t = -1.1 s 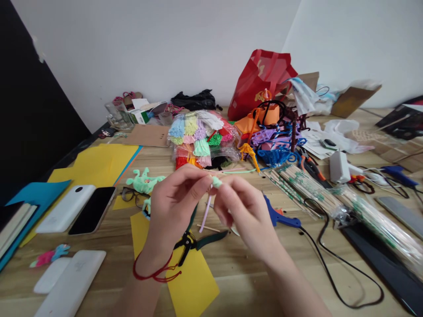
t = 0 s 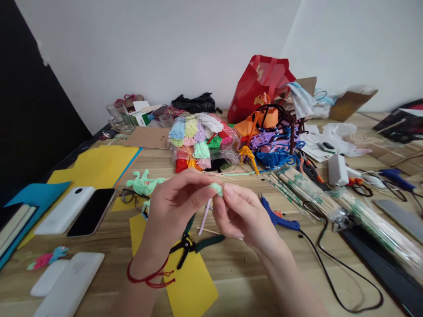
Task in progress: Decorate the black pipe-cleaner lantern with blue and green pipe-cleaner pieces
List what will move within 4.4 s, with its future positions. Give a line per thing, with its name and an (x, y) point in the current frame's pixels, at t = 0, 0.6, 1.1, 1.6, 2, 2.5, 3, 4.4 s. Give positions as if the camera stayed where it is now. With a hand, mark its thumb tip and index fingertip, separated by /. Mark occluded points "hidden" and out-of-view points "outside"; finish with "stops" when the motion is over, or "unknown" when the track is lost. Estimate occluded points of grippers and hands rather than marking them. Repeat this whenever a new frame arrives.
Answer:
light green pipe-cleaner piece: (216, 188) (210, 188) (214, 186) (217, 186) (221, 187) (219, 185) (222, 187) (228, 182)
left hand: (218, 186)/(217, 186) (212, 184)/(202, 192) (217, 180)/(203, 193) (221, 183)/(222, 182) (221, 188)/(227, 187) (217, 181)/(216, 181) (221, 184)/(218, 184) (223, 188)/(232, 185)
right hand: (219, 185)/(224, 217) (212, 189)/(205, 213) (218, 190)/(218, 205) (224, 191)/(223, 204) (226, 182)/(231, 210) (222, 190)/(216, 198) (221, 194)/(215, 200) (230, 182)/(231, 201)

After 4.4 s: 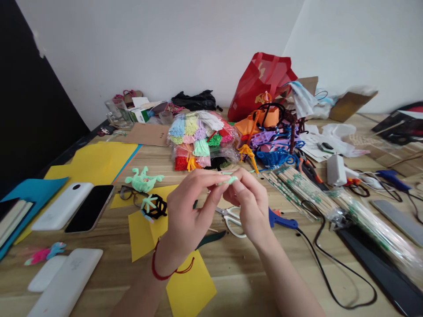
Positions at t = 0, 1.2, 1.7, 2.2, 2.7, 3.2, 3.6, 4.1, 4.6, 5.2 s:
light green pipe-cleaner piece: (229, 180) (211, 171) (202, 167) (196, 161) (191, 159) (207, 171) (212, 177) (210, 176) (210, 179) (205, 176)
white-handled scissors: (229, 217) (229, 217) (231, 220) (227, 211) (244, 181) (238, 192) (236, 194) (230, 196) (229, 195) (219, 190)
left hand: (225, 186)/(234, 183) (204, 167)/(195, 159) (201, 167)/(191, 167) (192, 165)/(181, 162) (188, 163)/(176, 163) (199, 172)/(188, 175) (205, 173)/(191, 180) (200, 175)/(184, 180) (201, 177)/(185, 183) (205, 180)/(193, 178)
right hand: (231, 180)/(231, 199) (233, 174)/(232, 170) (225, 206)/(228, 199) (220, 206)/(222, 199) (237, 195)/(243, 177) (230, 217)/(236, 199) (226, 224)/(232, 200) (220, 216)/(235, 205) (219, 216)/(236, 205) (222, 194)/(225, 194)

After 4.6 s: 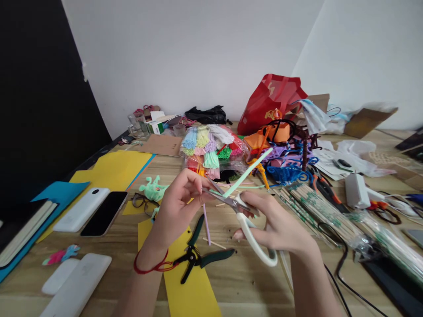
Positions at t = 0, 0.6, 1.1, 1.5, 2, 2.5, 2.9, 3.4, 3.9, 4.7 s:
light green pipe-cleaner piece: (223, 194) (218, 190) (217, 189) (222, 194) (223, 188) (213, 188) (220, 188) (220, 186) (206, 179) (217, 185)
white-handled scissors: (243, 211) (229, 204) (232, 215) stops
blue hot glue gun: (293, 242) (293, 242) (293, 242) (293, 242) (293, 242) (293, 242) (279, 233) (272, 212) (232, 207) (283, 186)
left hand: (214, 191)/(200, 196) (217, 193)/(207, 191) (218, 190)/(209, 184) (219, 194)/(211, 188) (96, 173)/(152, 200) (219, 189)/(216, 191) (228, 193)/(218, 189) (225, 191)/(221, 186) (214, 182)/(205, 179) (215, 189)/(214, 188)
right hand: (230, 232)/(248, 222) (232, 208)/(234, 208) (219, 204)/(216, 197) (223, 199)/(228, 197) (229, 191)/(232, 193) (228, 211)/(226, 197) (295, 251)/(276, 224) (281, 228)/(282, 209) (241, 217)/(234, 199) (283, 188)/(265, 162)

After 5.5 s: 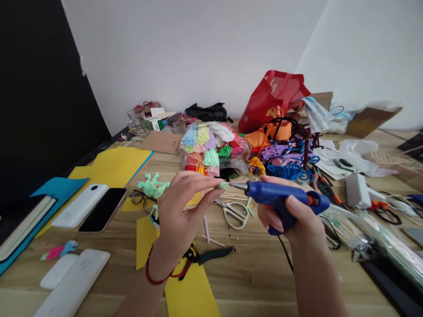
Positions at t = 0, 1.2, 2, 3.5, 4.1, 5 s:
light green pipe-cleaner piece: (223, 186) (215, 180) (215, 179) (211, 178) (206, 173) (180, 164)
blue hot glue gun: (284, 198) (285, 201) (278, 208) (280, 200) hidden (255, 198)
left hand: (220, 188)/(225, 186) (213, 183)/(213, 182) (212, 175)/(213, 182) (212, 175)/(211, 182) (208, 170)/(202, 174) (181, 161)/(178, 173)
right hand: (285, 197)/(263, 179) (278, 203)/(264, 181) (278, 210)/(260, 185) (268, 205)/(247, 187) (255, 202)/(248, 181) (263, 208)/(245, 187)

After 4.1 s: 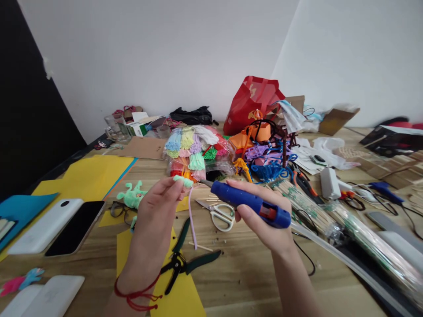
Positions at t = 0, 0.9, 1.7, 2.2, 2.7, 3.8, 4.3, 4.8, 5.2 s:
light green pipe-cleaner piece: (183, 180) (157, 172) (121, 172) (92, 173) (171, 193) (188, 196) (190, 195) (190, 194) (195, 194)
blue hot glue gun: hidden (237, 200) (249, 224) stops
black pipe-cleaner lantern: (134, 224) (134, 224) (134, 224) (139, 224) (181, 205) (194, 204) (192, 206) (188, 208) (188, 207)
left hand: (184, 178)/(179, 182) (157, 170)/(155, 183) (124, 171)/(121, 178) (95, 172)/(89, 184) (172, 192)/(165, 190) (187, 200)/(182, 205) (189, 200)/(184, 206) (190, 201)/(184, 204) (195, 202)/(187, 204)
right hand: (231, 206)/(225, 186) (248, 208)/(231, 189) (177, 236)/(173, 202) (144, 232)/(152, 205) (180, 217)/(199, 182) (198, 207)/(212, 175) (197, 208)/(211, 175) (197, 210)/(210, 177) (195, 208)/(211, 181)

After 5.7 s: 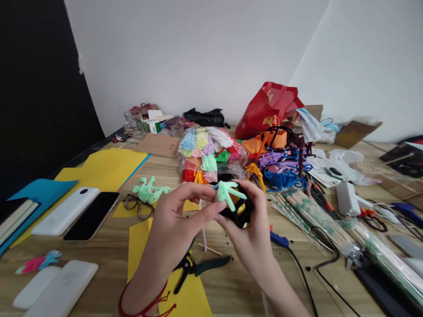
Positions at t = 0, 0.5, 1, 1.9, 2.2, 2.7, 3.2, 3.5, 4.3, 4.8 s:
light green pipe-cleaner piece: (221, 193) (221, 191) (229, 194) (233, 194) (232, 195) (231, 192) (226, 188) (225, 189) (222, 193) (226, 193)
left hand: (221, 202)/(215, 199) (222, 199)/(219, 195) (225, 199)/(225, 198) (226, 201)/(228, 200) (226, 201)/(228, 201) (224, 199)/(228, 199) (220, 194)/(223, 192) (216, 190)/(220, 188) (216, 199)/(223, 195) (217, 195)/(222, 194)
right hand: (215, 208)/(236, 184) (216, 217)/(241, 184) (236, 207)/(233, 204) (240, 208)/(240, 205) (239, 210)/(238, 203) (239, 212)/(240, 207) (222, 220)/(247, 172) (227, 211)/(236, 179) (222, 215)/(230, 198) (231, 205)/(231, 203)

